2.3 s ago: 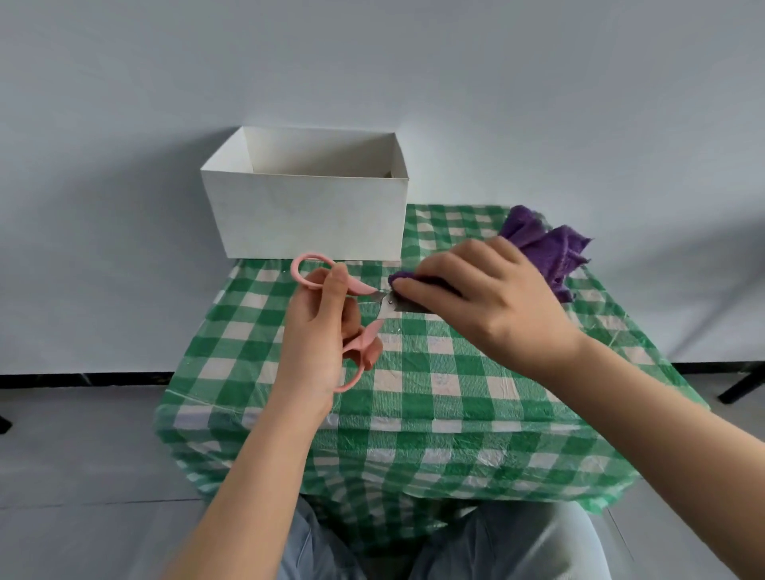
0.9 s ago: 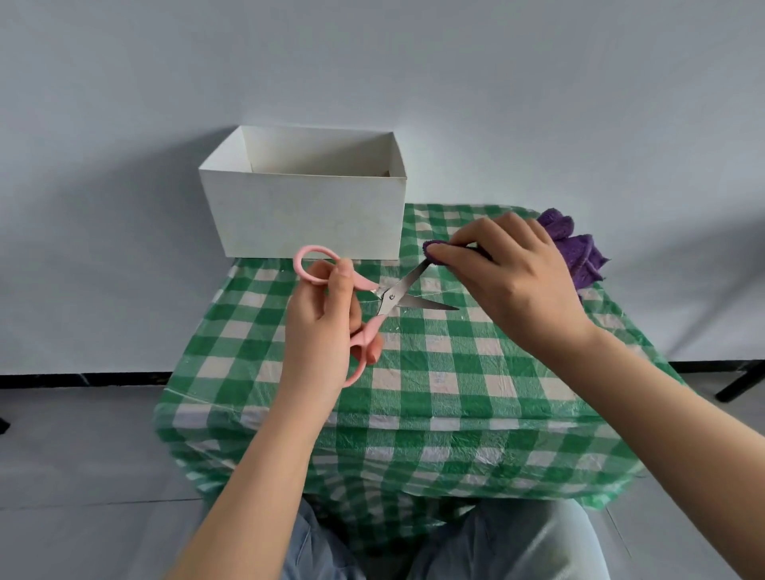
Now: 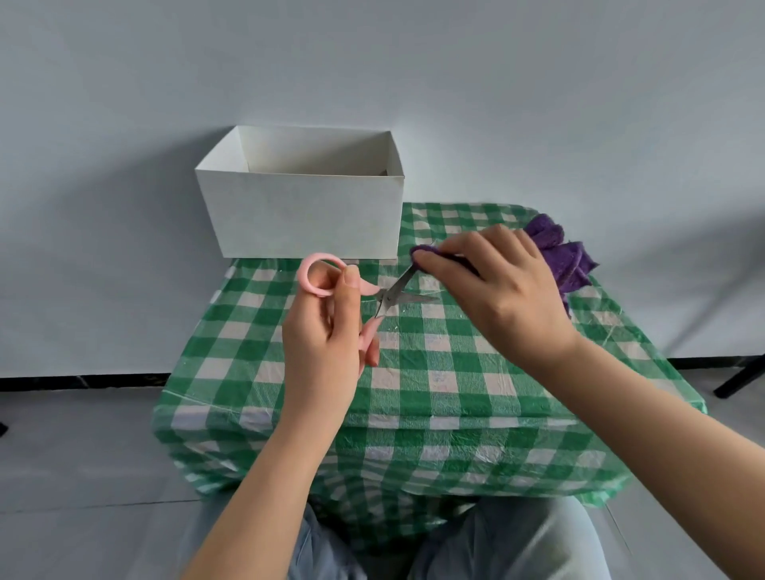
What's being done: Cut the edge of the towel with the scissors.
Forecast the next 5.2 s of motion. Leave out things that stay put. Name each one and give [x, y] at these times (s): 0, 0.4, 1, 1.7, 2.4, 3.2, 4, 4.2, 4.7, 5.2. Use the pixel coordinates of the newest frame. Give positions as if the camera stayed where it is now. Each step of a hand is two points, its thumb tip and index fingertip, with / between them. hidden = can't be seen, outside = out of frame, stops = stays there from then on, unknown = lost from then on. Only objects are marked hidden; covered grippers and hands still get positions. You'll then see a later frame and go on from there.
pink-handled scissors: [378, 299] [377, 299] [376, 309] [381, 313] [380, 314] [375, 312] [362, 301] [359, 297] [347, 288] [350, 292]
purple towel: [552, 255] [541, 256] [518, 216] [522, 211] [518, 223] [524, 235] [453, 367] [440, 399] [401, 371] [379, 320]
left hand: [351, 267]/[357, 293] [345, 265]/[361, 293] [339, 275]/[358, 301] [347, 281]/[364, 307] [345, 269]/[360, 302] [340, 267]/[353, 303] [323, 266]/[348, 291] [318, 261]/[335, 288] [299, 262]/[320, 287] [315, 268]/[344, 298]
right hand: [447, 257]/[432, 241] [436, 261]/[420, 251] [429, 276]/[404, 276] [439, 270]/[410, 272] [444, 273]/[412, 276] [441, 274]/[411, 271] [437, 276]/[425, 268] [433, 317]/[427, 295] [398, 319]/[418, 305] [394, 317]/[379, 292]

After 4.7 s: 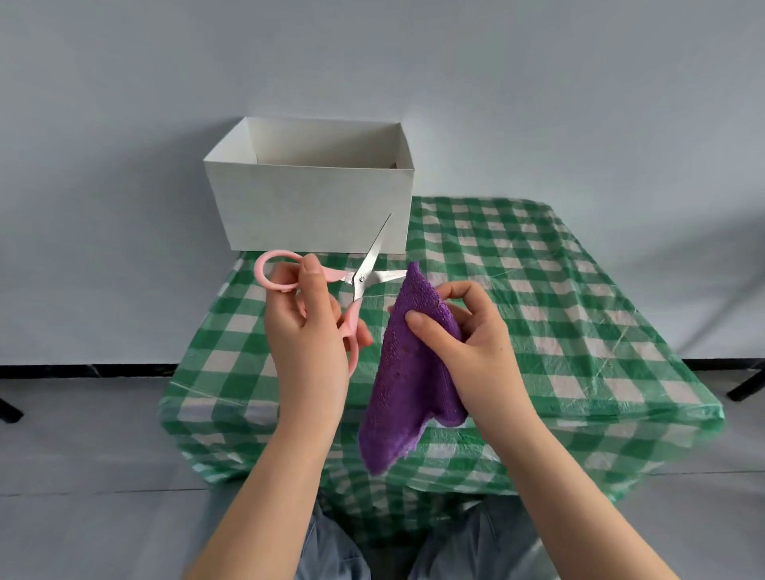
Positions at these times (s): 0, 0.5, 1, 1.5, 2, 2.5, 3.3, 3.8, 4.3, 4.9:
pink-handled scissors: [355, 282] [358, 287] [364, 280] [374, 294] [375, 294] [375, 293] [380, 290] [375, 290] [374, 295] [377, 296]
purple towel: [409, 368] [387, 315] [404, 356] [420, 381] [421, 388] [412, 387] [433, 378] [407, 333] [403, 332] [407, 317]
left hand: [306, 255]/[327, 282] [323, 262]/[352, 293] [329, 253]/[358, 284] [328, 263]/[346, 300] [331, 267]/[352, 306] [334, 266]/[354, 311] [326, 259]/[353, 292] [335, 260]/[355, 303] [337, 263]/[356, 306] [335, 265]/[361, 304]
right hand: [407, 314]/[427, 301] [402, 313]/[387, 287] [409, 313]/[392, 283] [423, 329]/[404, 303] [425, 328]/[406, 302] [416, 323]/[391, 301] [451, 318]/[438, 290] [418, 322]/[406, 297] [420, 321]/[406, 302] [424, 310]/[412, 294]

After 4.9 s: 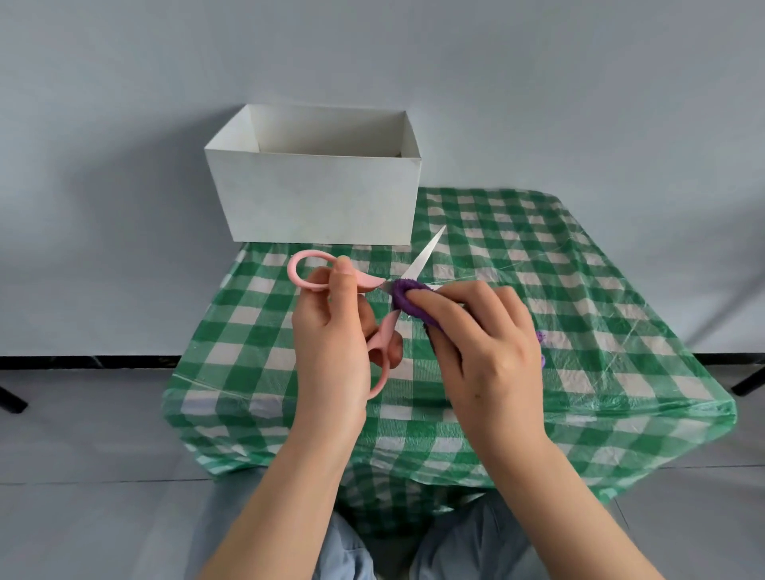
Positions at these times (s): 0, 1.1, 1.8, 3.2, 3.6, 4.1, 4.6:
purple towel: [415, 310] [440, 367] [425, 364] [416, 301] [423, 374] [422, 359] [416, 316]
left hand: [341, 256]/[368, 297] [311, 242]/[346, 277] [324, 242]/[351, 280] [346, 263]/[371, 293] [335, 266]/[364, 297] [349, 270]/[373, 295] [346, 268]/[373, 301]
right hand: [433, 303]/[419, 286] [442, 329]/[425, 311] [424, 318]/[409, 293] [423, 293]/[418, 273] [422, 309]/[422, 289] [427, 285]/[421, 269] [419, 306]/[416, 284]

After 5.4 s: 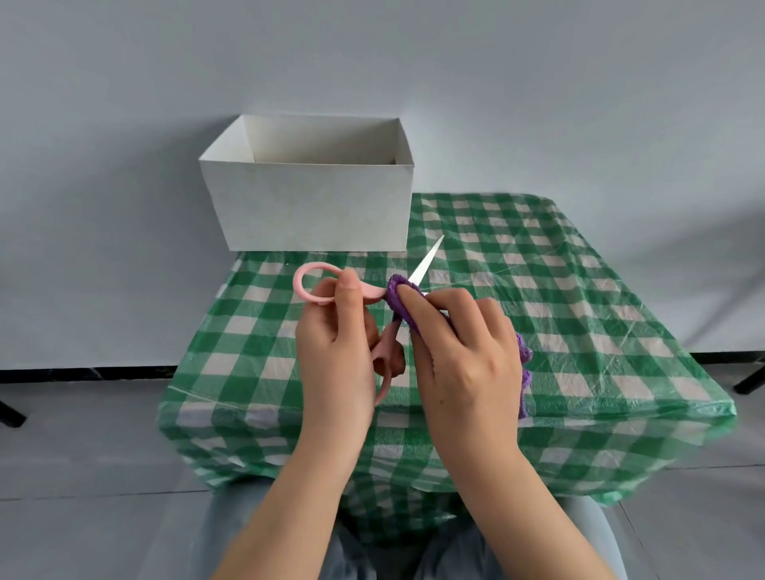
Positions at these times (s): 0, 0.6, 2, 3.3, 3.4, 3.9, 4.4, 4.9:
purple towel: [406, 313] [400, 327] [408, 316] [409, 323] [417, 316] [418, 323] [408, 333] [405, 345]
left hand: [344, 268]/[374, 306] [337, 270]/[360, 313] [329, 263]/[355, 305] [333, 265]/[358, 308] [338, 266]/[362, 308] [341, 269]/[366, 308] [333, 267]/[355, 311] [333, 271]/[358, 313]
right hand: [426, 310]/[414, 284] [425, 334]/[409, 298] [418, 321]/[410, 283] [415, 323]/[405, 288] [421, 311]/[414, 280] [422, 316]/[414, 285] [413, 331]/[402, 300] [412, 344]/[401, 312]

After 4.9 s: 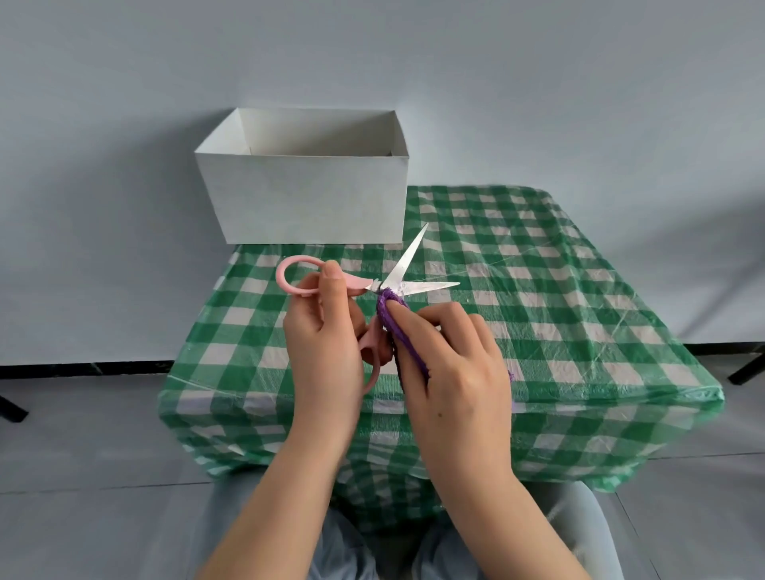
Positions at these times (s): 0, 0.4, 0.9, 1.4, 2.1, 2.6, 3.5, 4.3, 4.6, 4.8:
pink-handled scissors: [374, 288] [389, 296] [381, 286] [371, 284] [382, 253] [395, 224] [393, 233] [390, 240] stops
purple towel: [399, 331] [413, 294] [410, 317] [412, 350] [417, 281] [445, 244] [426, 264] [499, 266] stops
left hand: [328, 259]/[353, 300] [346, 265]/[373, 307] [332, 258]/[361, 296] [322, 257]/[350, 297] [342, 223]/[369, 254] [369, 198]/[386, 225] [364, 205]/[378, 236] [365, 211]/[380, 239] stops
right hand: [406, 330]/[395, 300] [428, 300]/[419, 273] [416, 311]/[407, 277] [408, 323]/[392, 294] [428, 273]/[416, 258] [425, 236]/[420, 224] [423, 251]/[411, 242] [425, 243]/[416, 237] [425, 248]/[416, 243] [426, 246]/[416, 243]

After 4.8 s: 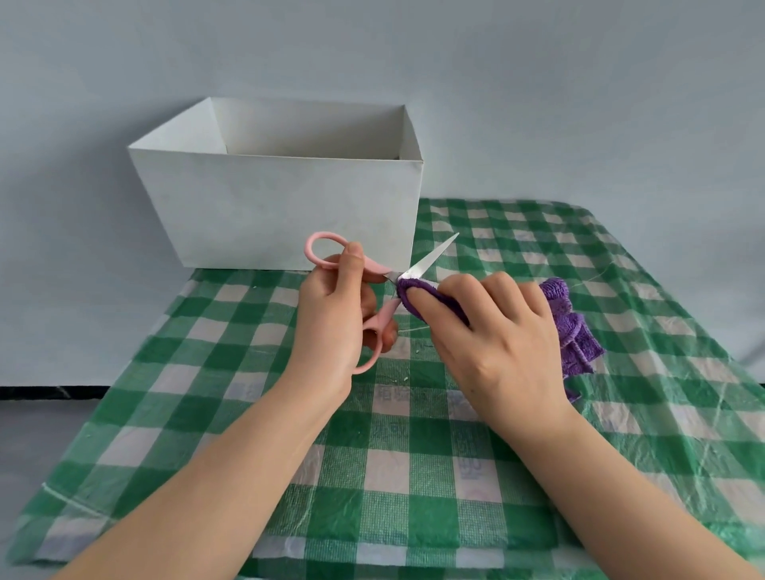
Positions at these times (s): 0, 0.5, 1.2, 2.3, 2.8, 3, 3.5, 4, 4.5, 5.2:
pink-handled scissors: [391, 281] [404, 286] [395, 283] [395, 285] [396, 284] [397, 286] [401, 287] [399, 288] [398, 294] [398, 297]
purple towel: [563, 324] [586, 327] [567, 321] [565, 326] [565, 326] [585, 324] [579, 322] [569, 325] [596, 321] [585, 327]
left hand: [354, 240]/[379, 280] [367, 241]/[390, 281] [362, 240]/[383, 282] [362, 242]/[379, 284] [364, 242]/[381, 284] [364, 241]/[384, 282] [367, 242]/[388, 281] stops
right hand: [445, 289]/[430, 283] [470, 273]/[457, 260] [447, 286]/[434, 271] [448, 285]/[434, 274] [451, 285]/[437, 271] [470, 279]/[457, 259] [458, 282]/[446, 263] [456, 286]/[438, 269] [480, 273]/[466, 257] [482, 282]/[455, 264]

